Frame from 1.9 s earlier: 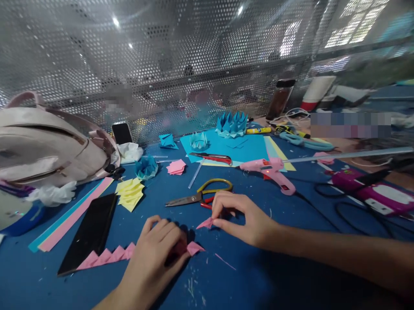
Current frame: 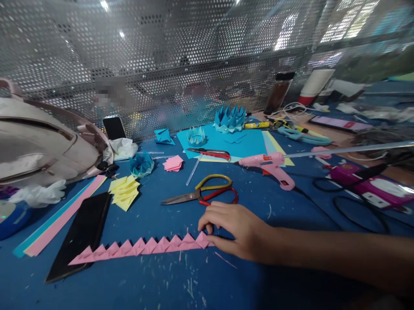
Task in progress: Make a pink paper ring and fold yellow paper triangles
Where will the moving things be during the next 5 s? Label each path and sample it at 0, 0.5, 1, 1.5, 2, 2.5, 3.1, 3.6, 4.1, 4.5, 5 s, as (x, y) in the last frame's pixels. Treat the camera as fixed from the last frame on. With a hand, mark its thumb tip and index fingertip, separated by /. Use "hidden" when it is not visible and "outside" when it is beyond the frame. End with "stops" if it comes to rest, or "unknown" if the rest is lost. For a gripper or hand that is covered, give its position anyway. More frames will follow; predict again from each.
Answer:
pink zigzag paper chain: (141, 248) (139, 249) (122, 250) (126, 257) (126, 259) (125, 257) (124, 256) (126, 253) (132, 250) stops
small folded pink paper triangle: (203, 239) (202, 240) (204, 242) (200, 246) (200, 246) (198, 246) (198, 246) (197, 244) (198, 241) stops
right hand: (211, 235)/(205, 235) (207, 241)/(203, 234) (204, 246)/(203, 239) (205, 242)/(207, 245) (206, 240)/(207, 248) (204, 241)/(207, 250) (204, 247)/(206, 250) (205, 249)/(201, 249) (206, 243)/(204, 248) stops

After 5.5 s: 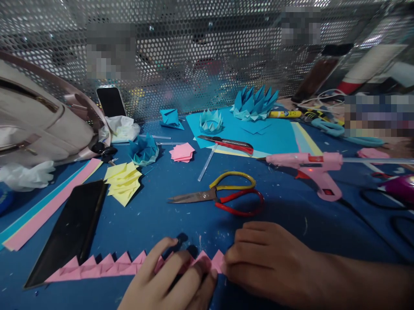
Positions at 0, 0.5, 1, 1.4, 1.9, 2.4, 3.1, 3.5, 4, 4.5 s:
pink zigzag paper chain: (135, 267) (135, 269) (138, 270) (138, 269) (136, 274) (117, 304) (192, 272) (199, 242) (202, 252) (206, 254)
small folded pink paper triangle: (219, 261) (220, 263) (222, 265) (223, 263) (224, 267) (228, 279) hidden hidden hidden hidden
left hand: (202, 280)/(215, 271) (205, 286)/(217, 273) (203, 288)/(217, 273) (206, 285)/(219, 268) (212, 289)/(223, 274) outside/(237, 308) (186, 263)/(182, 267) (191, 237)/(190, 239) (191, 262)/(196, 251) (194, 268)/(199, 253)
right hand: (232, 273)/(232, 276) (238, 272)/(225, 272) (237, 289)/(228, 275) (238, 279)/(239, 276) (233, 271)/(254, 281) (229, 257)/(226, 259) (234, 292)/(234, 259) (235, 248)/(238, 235) (236, 240)/(239, 244) (235, 241)/(235, 246)

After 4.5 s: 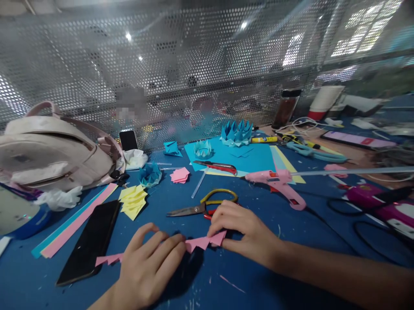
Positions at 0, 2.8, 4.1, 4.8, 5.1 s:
pink zigzag paper chain: (189, 245) (181, 246) (176, 215) (168, 309) (192, 295)
left hand: (178, 250)/(185, 246) (198, 270)/(196, 236) (135, 211)/(138, 198) (153, 222)/(159, 238) (182, 244)/(186, 258)
right hand: (212, 238)/(210, 239) (211, 229)/(215, 239) (224, 211)/(222, 216) (228, 246)/(226, 243) (229, 242)/(229, 245)

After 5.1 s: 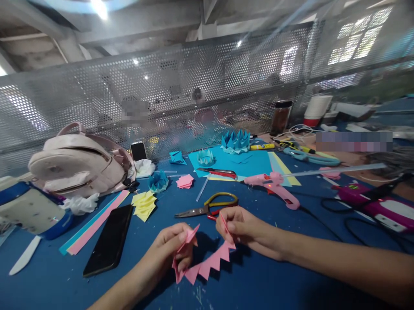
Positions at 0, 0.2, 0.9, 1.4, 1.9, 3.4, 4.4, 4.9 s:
pink zigzag paper chain: (197, 270) (200, 263) (203, 263) (205, 265) (206, 258) (201, 251) (196, 248) (199, 243)
left hand: (189, 232)/(193, 247) (196, 243)/(194, 254) (205, 255)/(199, 271) (208, 260)/(216, 266) (204, 258)/(210, 261) (206, 260)/(207, 249) (187, 234)/(186, 238) (183, 231)/(184, 236)
right hand: (225, 226)/(227, 233) (219, 243)/(223, 248) (215, 272)/(224, 277) (216, 272)/(227, 276) (217, 262)/(217, 253) (212, 250)/(212, 241) (232, 235)/(233, 241) (273, 194)/(275, 189)

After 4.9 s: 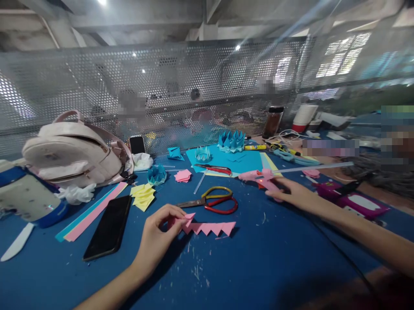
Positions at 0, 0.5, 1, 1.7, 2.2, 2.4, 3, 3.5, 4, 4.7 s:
pink zigzag paper chain: (199, 227) (198, 224) (195, 221) (193, 221) (193, 222) (193, 222) (194, 221) stops
pink hot glue gun: (262, 179) (245, 181) (224, 207) (225, 212) (226, 211) (227, 210) (228, 208) (230, 208) (237, 192) (264, 180)
right hand: (265, 188)/(266, 184) (237, 191)/(239, 194) (219, 214)/(226, 213) (219, 216)/(227, 219) (221, 218)/(224, 220) (221, 215)/(229, 218) (222, 211)/(234, 217) (223, 212)/(234, 215) (229, 200)/(234, 199) (259, 183)/(269, 193)

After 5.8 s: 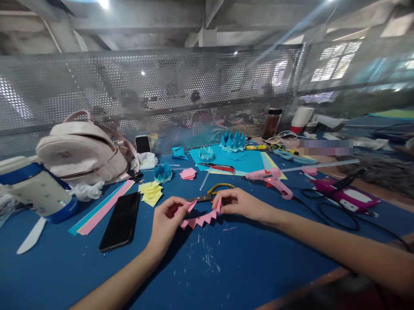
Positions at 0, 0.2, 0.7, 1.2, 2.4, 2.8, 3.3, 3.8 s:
pink zigzag paper chain: (198, 220) (196, 221) (206, 218) (208, 220) (209, 217) stops
left hand: (190, 202)/(189, 206) (189, 200)/(187, 204) (190, 202)/(189, 206) (198, 212)/(200, 215) (201, 220)/(206, 222) (203, 223)/(207, 227) stops
right hand: (216, 212)/(215, 210) (212, 213)/(212, 212) (229, 192)/(230, 208) (216, 216)/(225, 223) (214, 215)/(224, 224) (214, 214)/(223, 224) (212, 212)/(221, 220) (212, 212)/(221, 219)

